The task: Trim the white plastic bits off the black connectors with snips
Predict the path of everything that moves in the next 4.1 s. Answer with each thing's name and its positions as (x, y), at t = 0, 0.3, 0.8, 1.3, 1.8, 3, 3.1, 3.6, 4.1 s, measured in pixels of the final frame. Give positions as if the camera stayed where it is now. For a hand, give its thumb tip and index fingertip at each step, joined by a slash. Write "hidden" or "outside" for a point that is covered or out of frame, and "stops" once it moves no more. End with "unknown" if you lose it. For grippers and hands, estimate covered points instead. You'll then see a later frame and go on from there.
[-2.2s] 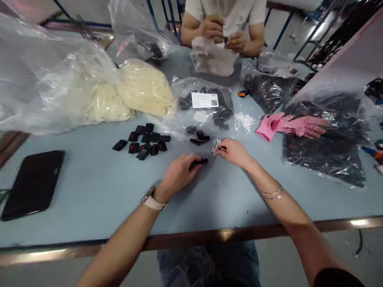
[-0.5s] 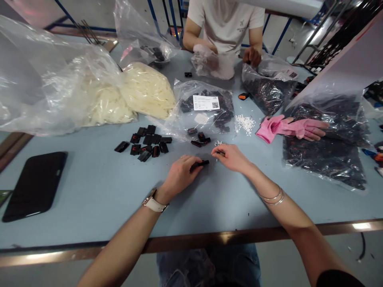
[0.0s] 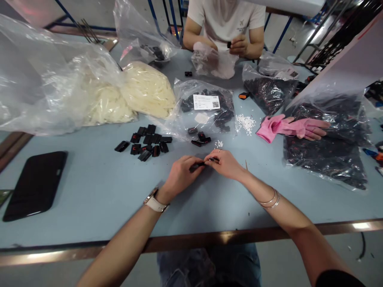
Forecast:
small metal snips: (214, 160) (212, 164) (215, 157) (214, 159) (213, 162) (226, 159) (224, 159) (222, 162) (217, 161)
left hand: (202, 166)/(204, 164) (202, 165)/(203, 165) (201, 164)/(205, 163) (201, 165)/(194, 165) (200, 166)/(196, 165) (201, 165)/(198, 163) stops
right hand: (206, 162)/(202, 163) (208, 163)/(201, 164) (208, 159)/(203, 157) (207, 163)/(201, 156) (209, 162)/(201, 156) (223, 152)/(210, 152) (221, 153)/(209, 160) (215, 154)/(209, 164) (208, 155)/(206, 164)

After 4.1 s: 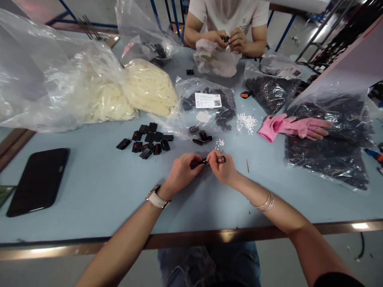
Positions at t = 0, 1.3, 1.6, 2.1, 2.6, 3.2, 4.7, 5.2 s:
small metal snips: (218, 159) (221, 162) (220, 162) (218, 162) (219, 162) (227, 159) (225, 146) (220, 155)
black plastic connector: (198, 142) (198, 142) (198, 142) (198, 142) (198, 142) (198, 142) (196, 156) (201, 161)
left hand: (202, 164)/(200, 164) (202, 164)/(201, 164) (201, 164)/(201, 163) (201, 165)/(201, 163) (201, 164)/(201, 163) (201, 166)/(203, 163) (195, 160)/(197, 155) (199, 163)/(198, 163)
right hand: (209, 153)/(207, 162) (212, 155)/(208, 163) (211, 155)/(208, 163) (209, 157)/(207, 164) (210, 156)/(207, 164) (222, 151)/(215, 162) (219, 145)/(219, 148) (217, 157)/(220, 162)

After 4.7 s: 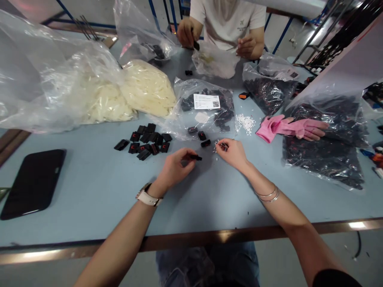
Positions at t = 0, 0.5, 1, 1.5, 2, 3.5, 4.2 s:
small metal snips: (223, 147) (219, 155) (211, 162) (208, 167) (208, 167) (210, 160) (209, 166)
left hand: (193, 161)/(195, 156) (197, 164)/(197, 164) (198, 164)/(198, 164) stops
right hand: (218, 146)/(218, 149) (216, 158)/(218, 162) (205, 162)/(202, 162) (205, 165)/(203, 166) (206, 165)/(203, 165) (205, 160)/(201, 160) (207, 164)/(200, 163)

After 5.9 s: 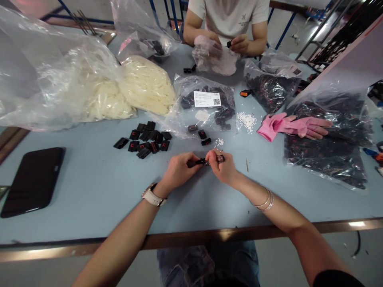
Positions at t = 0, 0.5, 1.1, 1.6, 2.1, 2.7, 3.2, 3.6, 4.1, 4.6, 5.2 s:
small metal snips: (218, 159) (222, 160) (220, 159) (219, 157) (218, 151) (206, 166) (227, 144) (222, 148) (212, 160) (208, 164) (208, 169)
black plastic connector: (199, 162) (200, 161) (200, 161) (199, 161) (171, 147) (165, 146) stops
black plastic connector: (206, 142) (206, 142) (206, 142) (206, 142) (206, 142) (198, 157) (198, 159) (198, 160) stops
left hand: (200, 165)/(197, 166) (199, 165)/(197, 165) (200, 164)/(197, 165) (200, 165)/(198, 165) (174, 149)/(176, 146) (198, 162)/(198, 156) (198, 163)/(199, 159) (197, 162)/(199, 161) stops
right hand: (209, 153)/(207, 163) (216, 152)/(210, 161) (214, 152)/(209, 160) (210, 150)/(209, 161) (216, 147)/(208, 144) (206, 162)/(195, 155) (223, 143)/(219, 143) (219, 149)/(219, 152) (207, 161)/(203, 161) (206, 163)/(202, 162) (207, 165)/(203, 165)

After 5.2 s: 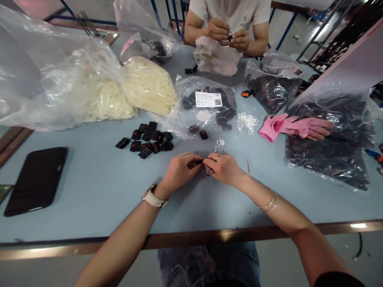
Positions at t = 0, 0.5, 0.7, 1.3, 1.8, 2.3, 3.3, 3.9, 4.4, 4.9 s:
small metal snips: (209, 170) (224, 148) (221, 151) (212, 162) (210, 165) (227, 160) (221, 161) stops
right hand: (208, 166)/(204, 165) (220, 147)/(217, 147) (217, 151)/(215, 151) (209, 162)/(203, 162) (208, 163)/(202, 163) (223, 152)/(210, 157) (212, 154)/(210, 163) (210, 154)/(210, 164) (215, 152)/(212, 161) (210, 153)/(211, 163)

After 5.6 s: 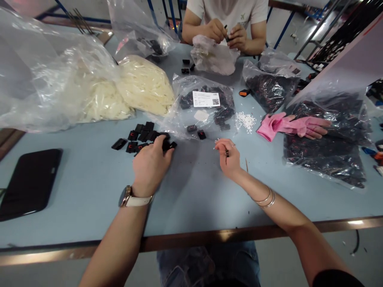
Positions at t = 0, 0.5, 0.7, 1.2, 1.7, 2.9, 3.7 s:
small metal snips: (227, 154) (214, 150) (208, 138) (210, 157) (220, 147) (208, 159) (201, 171)
black plastic connector: (201, 134) (201, 134) (201, 134) (198, 161) (197, 161) (193, 159) (192, 163)
left hand: (171, 148)/(166, 138) (196, 163)/(197, 161) (196, 164)/(197, 162) (201, 163)/(203, 160) (198, 163)/(200, 161) (196, 162)/(198, 159) (194, 164)/(194, 165)
right hand: (221, 145)/(214, 149) (215, 148)/(209, 144) (207, 139)/(205, 132) (199, 161)/(208, 163) (215, 149)/(213, 149) (204, 161)/(196, 151) (199, 164)/(191, 158)

